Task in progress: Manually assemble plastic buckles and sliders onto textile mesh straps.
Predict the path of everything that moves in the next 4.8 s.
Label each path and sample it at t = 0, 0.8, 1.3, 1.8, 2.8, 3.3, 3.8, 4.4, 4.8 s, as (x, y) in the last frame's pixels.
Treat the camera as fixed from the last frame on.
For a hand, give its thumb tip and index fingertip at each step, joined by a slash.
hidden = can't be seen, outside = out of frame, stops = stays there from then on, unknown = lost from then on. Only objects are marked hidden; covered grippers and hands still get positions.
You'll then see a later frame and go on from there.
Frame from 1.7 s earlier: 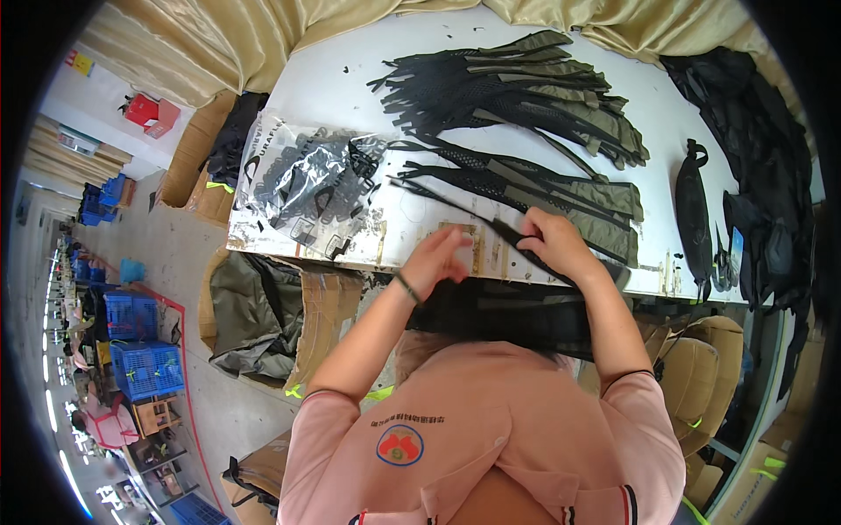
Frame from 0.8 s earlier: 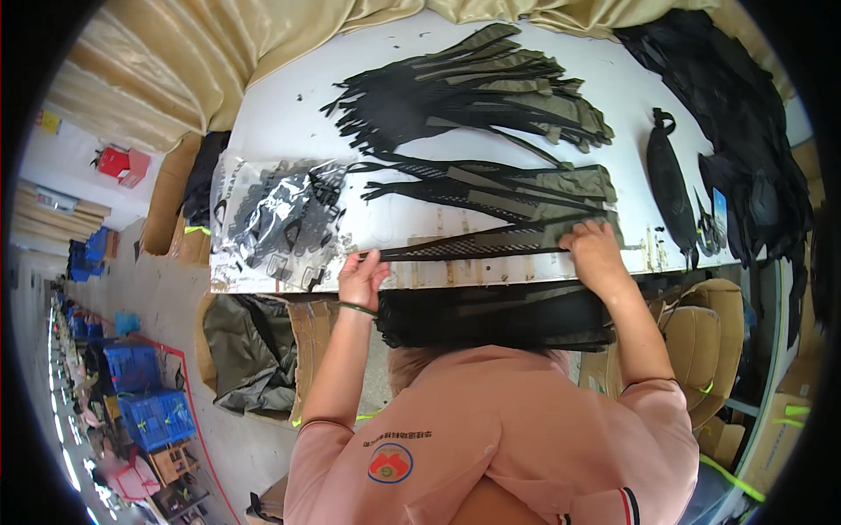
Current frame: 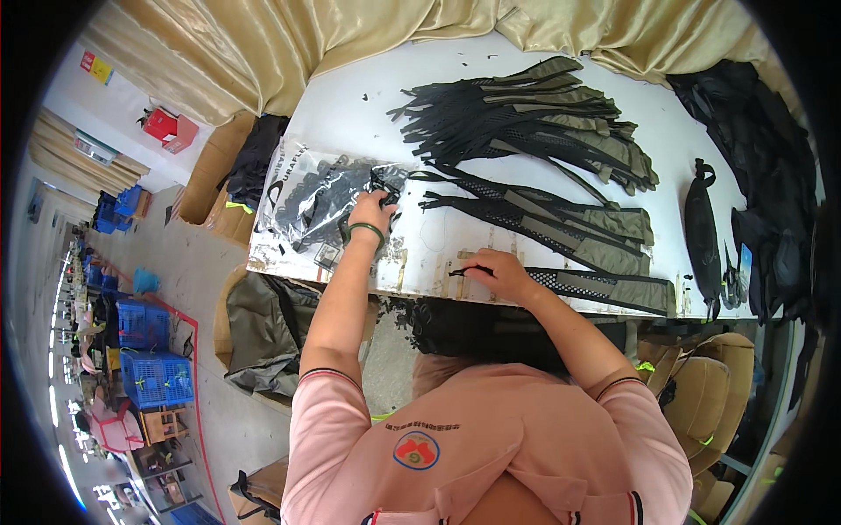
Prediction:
black and olive mesh strap: (572, 283) (585, 293) (590, 302) (590, 303) (585, 306) (588, 311) (582, 310) stops
small black plastic buckle: (389, 198) (462, 263) (472, 264) (472, 262) (473, 265) (477, 268) (476, 269) (486, 275) (480, 280)
left hand: (394, 209)/(384, 199) (461, 265)/(460, 254) (470, 275)/(467, 263) (469, 274)/(466, 261) (466, 275)/(463, 267) (467, 279)/(466, 272) (469, 268)/(470, 269) (476, 283)/(474, 278) (482, 302)/(481, 285)
right hand: (472, 274)/(469, 269) (480, 273)/(476, 272) (485, 268)/(480, 274) (485, 268)/(482, 274) (485, 270)/(479, 273) (488, 274)/(485, 271) (486, 288)/(482, 283) (483, 290)/(494, 276) (489, 277)/(487, 278)

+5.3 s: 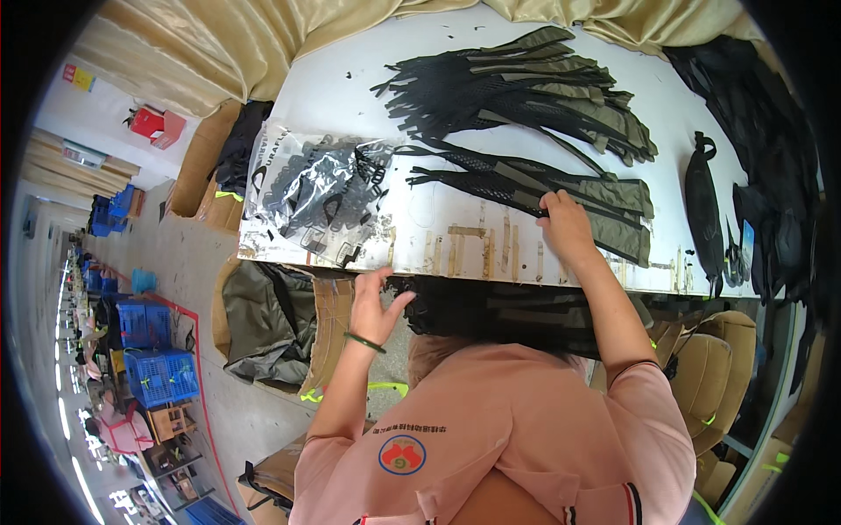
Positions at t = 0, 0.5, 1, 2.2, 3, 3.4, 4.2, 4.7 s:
black and olive mesh strap: (541, 206) (550, 249) (568, 264) (577, 272) (582, 284) (581, 280) (571, 274) (567, 264)
small black plastic buckle: hidden hidden hidden (424, 236) (449, 257) (449, 252) (458, 240) (471, 236)
left hand: (402, 287)/(396, 273) (439, 218)/(441, 216) (447, 235)/(439, 242) (422, 240)/(424, 231) (439, 253)/(450, 241) (445, 248)/(447, 238) (456, 235)/(457, 238) (463, 235)/(459, 234)
right hand: (547, 218)/(548, 210) (570, 266)/(569, 262) (454, 253)/(450, 239) (458, 246)/(454, 239) (465, 263)/(459, 266) (465, 262)/(460, 257) (473, 243)/(469, 236) (472, 253)/(479, 237)

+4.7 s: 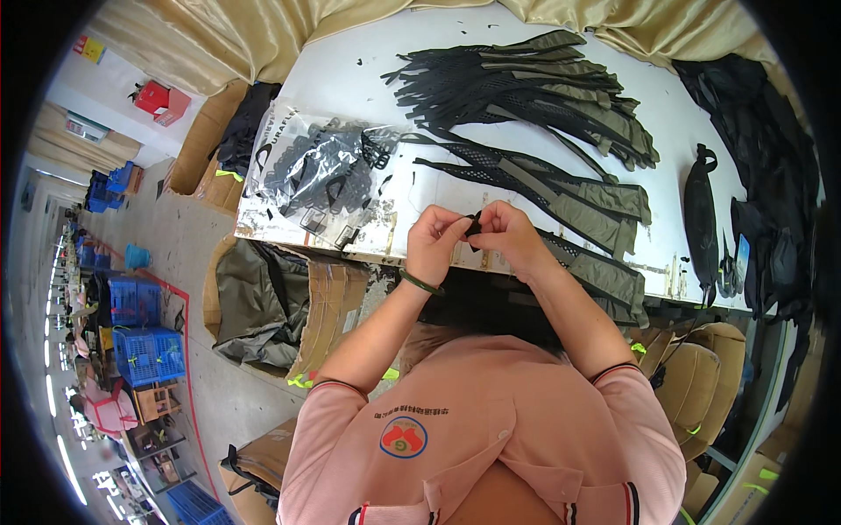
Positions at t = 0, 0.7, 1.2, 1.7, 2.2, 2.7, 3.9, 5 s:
black and olive mesh strap: (568, 257) (573, 263) (578, 267) (561, 259) (556, 304) hidden hidden hidden
black and olive mesh strap: (532, 196) (532, 196) (532, 196) (532, 196) (532, 196) (532, 197) (577, 238) (585, 256)
small black plastic buckle: (473, 224) (479, 240) (487, 249) (462, 228) hidden hidden hidden hidden
left hand: (465, 223)/(461, 222) (475, 252)/(476, 237) (436, 285)/(432, 282) (472, 323)/(483, 292) (475, 334)/(481, 300) (477, 270)/(485, 260) (394, 187)/(393, 185) (435, 213)/(442, 218)
right hand: (473, 241)/(481, 226) (482, 225)/(479, 229) (509, 229)/(509, 229) (541, 282)/(539, 259) (510, 330)/(500, 313) (543, 207)/(545, 196) (486, 222)/(489, 215) (483, 227)/(478, 223)

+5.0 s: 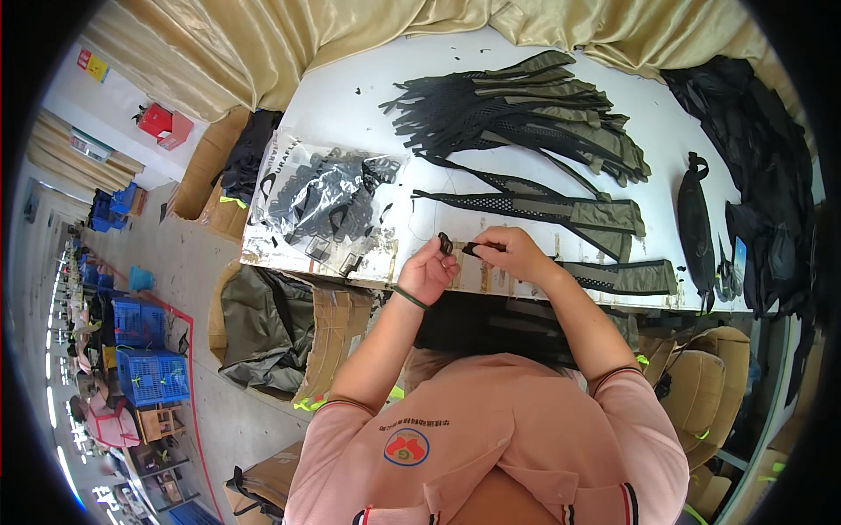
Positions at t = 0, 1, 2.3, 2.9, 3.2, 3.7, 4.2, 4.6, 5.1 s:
black and olive mesh strap: (581, 274) (579, 279) (571, 281) (545, 311) (545, 311) (545, 311) hidden hidden hidden
black and olive mesh strap: (532, 207) (532, 207) (532, 207) (531, 213) (537, 217) (553, 259) (562, 268) (562, 270) (568, 263)
small black plastic buckle: (445, 244) (469, 257) (482, 274) hidden hidden hidden hidden hidden hidden
left hand: (435, 240)/(441, 244) (459, 246)/(467, 250) (480, 292)/(478, 275) (465, 252)/(472, 251) (469, 236)/(479, 237) (442, 239)/(442, 235) (452, 262)/(450, 262) (401, 207)/(397, 205) (381, 205)/(378, 198)
right hand: (481, 252)/(476, 248) (480, 262)/(478, 254) (487, 253)/(485, 256) (551, 224)/(547, 218) (561, 237)/(550, 221) (595, 274)/(580, 268) (474, 271)/(470, 254) (465, 276)/(466, 272) (465, 276)/(463, 271)

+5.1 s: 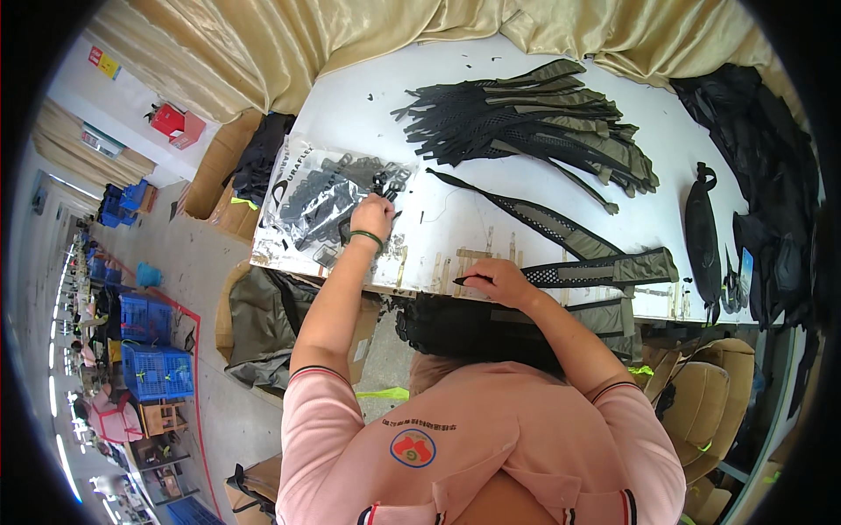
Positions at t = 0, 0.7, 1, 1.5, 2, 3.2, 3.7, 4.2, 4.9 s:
black and olive mesh strap: (573, 273) (575, 275) (579, 279) (587, 284) (581, 280) (568, 268) (566, 267) (573, 270) (521, 334)
black and olive mesh strap: (547, 222) (547, 222) (547, 222) (547, 222) (547, 222) (547, 222) (547, 222) (547, 222) (523, 233)
small black plastic buckle: hidden (383, 197) (456, 244) (471, 259) (474, 260) (484, 267) (485, 274) (496, 287) hidden
left hand: (390, 212)/(387, 205) (394, 206)/(381, 199) (456, 249)/(453, 242) (469, 270)/(468, 257) (473, 275)/(470, 261) (474, 265)/(471, 263) (491, 292)/(483, 270) (491, 303)/(492, 291) (463, 290)/(469, 286)
right hand: (471, 285)/(470, 280) (470, 276)/(469, 273) (474, 268)/(471, 272) (483, 263)/(478, 267) (481, 266)/(479, 268) (482, 284)/(492, 272) (487, 278)/(497, 269) (496, 273)/(497, 272) (546, 238)/(554, 228)

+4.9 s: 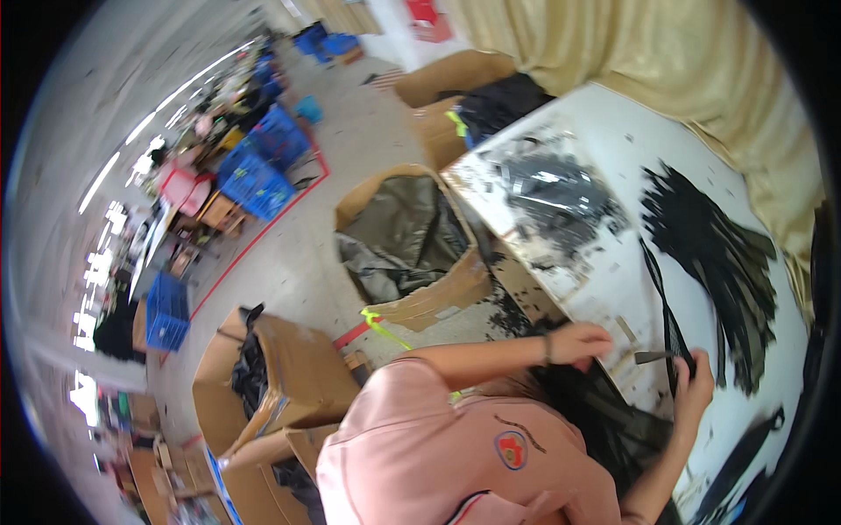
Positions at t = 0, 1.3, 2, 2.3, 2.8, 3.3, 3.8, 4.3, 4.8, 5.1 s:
black and olive mesh strap: (674, 345) hidden hidden (650, 387) (669, 401) (678, 407) (681, 411) stops
small black plastic buckle: hidden hidden hidden hidden (611, 225) (613, 271) (627, 337) (628, 343) (632, 344) (635, 348)
left hand: (608, 346)/(610, 347) (630, 330)/(625, 323) (637, 339)/(632, 333) (608, 302)/(608, 298) (607, 233)/(613, 221) (609, 265)/(613, 263) (623, 323)/(628, 333) (627, 334)/(627, 344) (630, 334)/(635, 345) (634, 334)/(634, 343)
right hand: (685, 363)/(694, 361) (633, 330)/(632, 315) (634, 339)/(632, 336) (618, 339)/(617, 335) (611, 344)/(613, 338) (622, 340)/(621, 335) (630, 352)/(626, 345) (632, 359)/(636, 352) (640, 356)/(642, 352) (639, 360)/(642, 353)

